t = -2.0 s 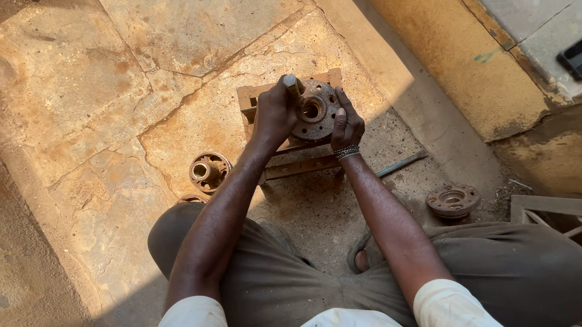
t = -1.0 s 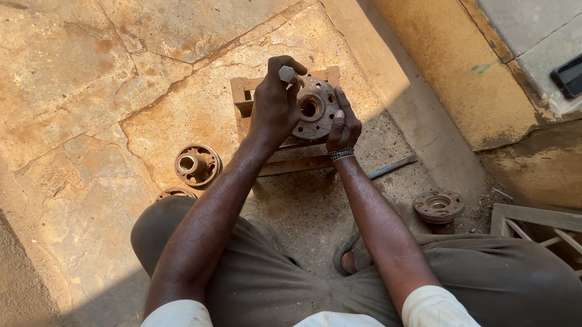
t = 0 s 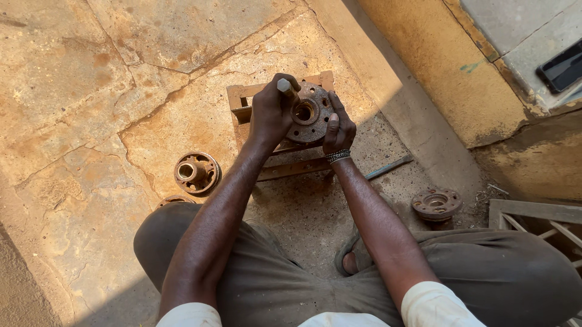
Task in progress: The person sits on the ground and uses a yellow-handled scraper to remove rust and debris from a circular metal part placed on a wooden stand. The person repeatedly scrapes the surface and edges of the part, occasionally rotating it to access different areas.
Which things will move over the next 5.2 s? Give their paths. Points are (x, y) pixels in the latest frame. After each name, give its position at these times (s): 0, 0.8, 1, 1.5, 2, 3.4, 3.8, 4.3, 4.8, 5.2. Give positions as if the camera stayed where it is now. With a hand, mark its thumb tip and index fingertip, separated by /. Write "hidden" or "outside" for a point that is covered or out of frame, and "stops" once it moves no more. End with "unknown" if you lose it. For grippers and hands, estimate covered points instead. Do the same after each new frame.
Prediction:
left hand: (297, 93)/(295, 84) (304, 95)/(300, 84) (300, 92)/(298, 81) (300, 91)/(297, 84) (301, 93)/(300, 84) (299, 92)/(291, 86) (299, 95)/(294, 88) (307, 96)/(300, 95) (307, 95)/(299, 90) (306, 103)/(298, 94)

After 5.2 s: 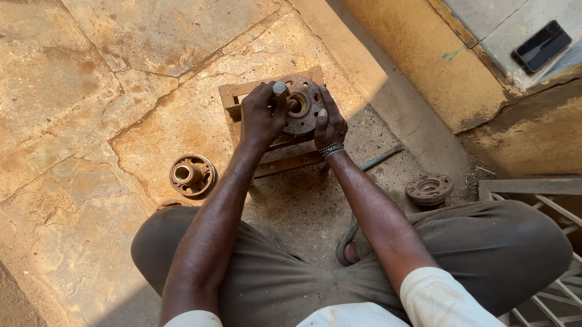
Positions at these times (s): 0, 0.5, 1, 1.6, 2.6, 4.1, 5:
yellow-handled scraper: (283, 98) (285, 99) (289, 93) (251, 87) (252, 80) (279, 93) (279, 86)
rusty circular metal part with holes: (296, 105) (295, 104) (295, 102) (295, 109) (290, 118) (294, 113) (293, 111)
left hand: (296, 98)/(287, 90) (300, 103)/(292, 94) (304, 100)/(294, 91) (269, 82)/(259, 83) (267, 75)/(259, 78) (285, 96)/(282, 86) (286, 95)/(284, 86)
right hand: (322, 110)/(324, 87) (320, 111)/(321, 88) (321, 109)/(323, 86) (287, 143)/(301, 91) (274, 148)/(290, 118) (313, 107)/(305, 91) (312, 106)/(304, 91)

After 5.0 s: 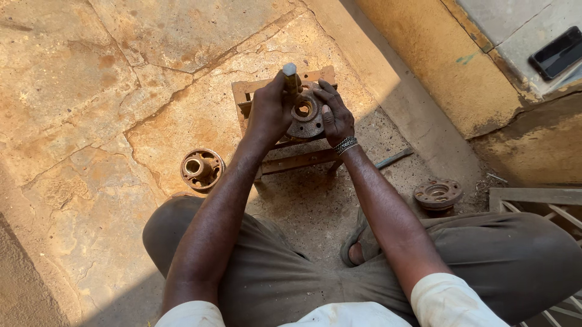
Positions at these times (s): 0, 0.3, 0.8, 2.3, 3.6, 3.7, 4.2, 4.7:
yellow-handled scraper: (291, 83) (296, 91) (297, 108) (323, 117) (307, 123) (316, 111) (296, 124) (297, 142)
left hand: (298, 92)/(296, 83) (301, 99)/(303, 85) (303, 109)/(301, 99) (291, 111)/(282, 89) (292, 112)/(282, 93) (294, 114)/(283, 93) (302, 130)/(301, 118) (301, 145)/(296, 132)
right hand: (323, 104)/(316, 89) (323, 104)/(316, 89) (322, 105)/(315, 89) (329, 111)/(333, 117) (296, 120)/(314, 121) (305, 105)/(320, 112) (333, 102)/(325, 104) (326, 104)/(325, 91)

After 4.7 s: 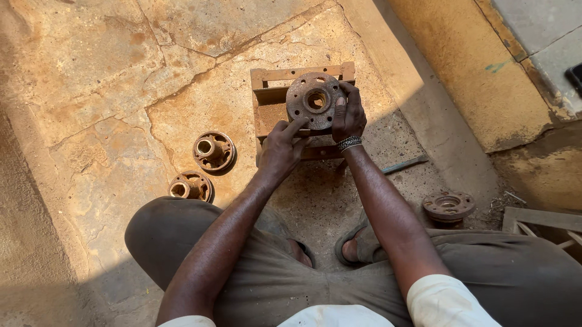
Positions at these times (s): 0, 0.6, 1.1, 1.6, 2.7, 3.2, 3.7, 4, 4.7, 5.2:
yellow-handled scraper: (307, 133) (311, 140) (321, 126) (300, 120) (308, 109) (308, 113) (303, 110) (277, 106) (291, 102) (332, 96)
rusty circular metal part with holes: (316, 101) (316, 99) (318, 99) (318, 96) (317, 97) (318, 102) (319, 98) (318, 96) (287, 95) (311, 96)
left hand: (311, 136)/(308, 121) (313, 140)/(302, 131) (320, 145)/(314, 144) (295, 137)/(288, 126) (306, 124)/(302, 111) (304, 124)/(300, 109) (302, 122)/(300, 106) (277, 112)/(273, 99) (297, 99)/(289, 90) (294, 96)/(277, 98)
right hand: (343, 95)/(344, 82) (340, 97)/(347, 82) (341, 96)/(348, 79) (340, 95)/(347, 81) (339, 96)/(346, 82) (340, 98)/(346, 82) (341, 93)/(350, 79) (318, 95)/(349, 85) (304, 101)/(298, 83) (321, 93)/(330, 87)

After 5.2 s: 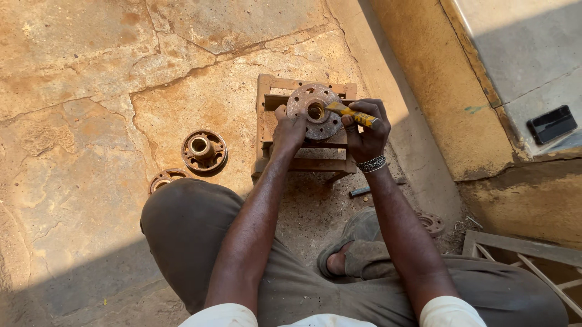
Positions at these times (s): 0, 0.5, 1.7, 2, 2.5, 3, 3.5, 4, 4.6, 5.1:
yellow-handled scraper: (353, 115) (372, 117) (333, 123) (322, 120) (322, 113) (325, 114) (335, 109) (341, 110) (334, 101) (334, 117)
rusty circular metal part with holes: (316, 112) (310, 114) (302, 114) (300, 113) (303, 114) (308, 113) (314, 115) (315, 118) (312, 109) (310, 113)
left hand: (302, 110)/(280, 109) (313, 111)/(290, 87) (283, 87)/(285, 81) (279, 88)/(282, 80) (287, 87)/(287, 79) (310, 85)/(301, 74) (309, 88)/(299, 72) (312, 91)/(301, 72) stops
right hand: (344, 112)/(352, 107) (365, 116)/(372, 110) (325, 123)/(334, 118) (318, 122)/(325, 117) (314, 116)/(321, 110) (315, 118)/(324, 110) (323, 108)/(331, 102) (327, 106)/(335, 103) (329, 105)/(338, 108) (324, 114)/(331, 115)

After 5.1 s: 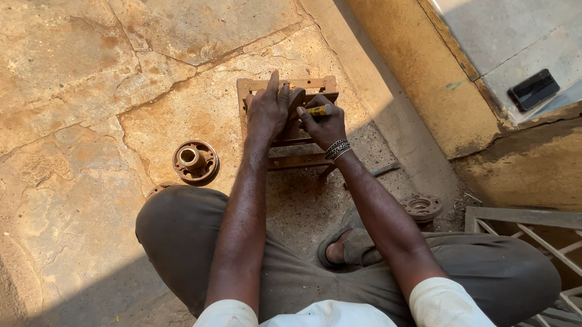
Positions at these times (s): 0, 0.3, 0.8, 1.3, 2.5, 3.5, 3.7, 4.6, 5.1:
yellow-handled scraper: (314, 112) (318, 114) (322, 108) (320, 108) (325, 106) (310, 113) (311, 117) (306, 122) (314, 115)
left hand: (290, 91)/(277, 73) (288, 88)/(277, 74) (288, 89)/(278, 75) (288, 91)/(278, 77) (265, 89)/(260, 85) (266, 91)/(261, 88) (266, 88)/(262, 85) (270, 89)/(264, 86) (271, 90)/(265, 86)
right hand: (304, 110)/(311, 110) (304, 108)/(309, 110) (308, 99)/(312, 103) (310, 101)/(313, 107) (328, 101)/(326, 104) (303, 109)/(305, 109) (304, 108)/(307, 107) (301, 121)/(304, 119) (309, 114)/(310, 112)

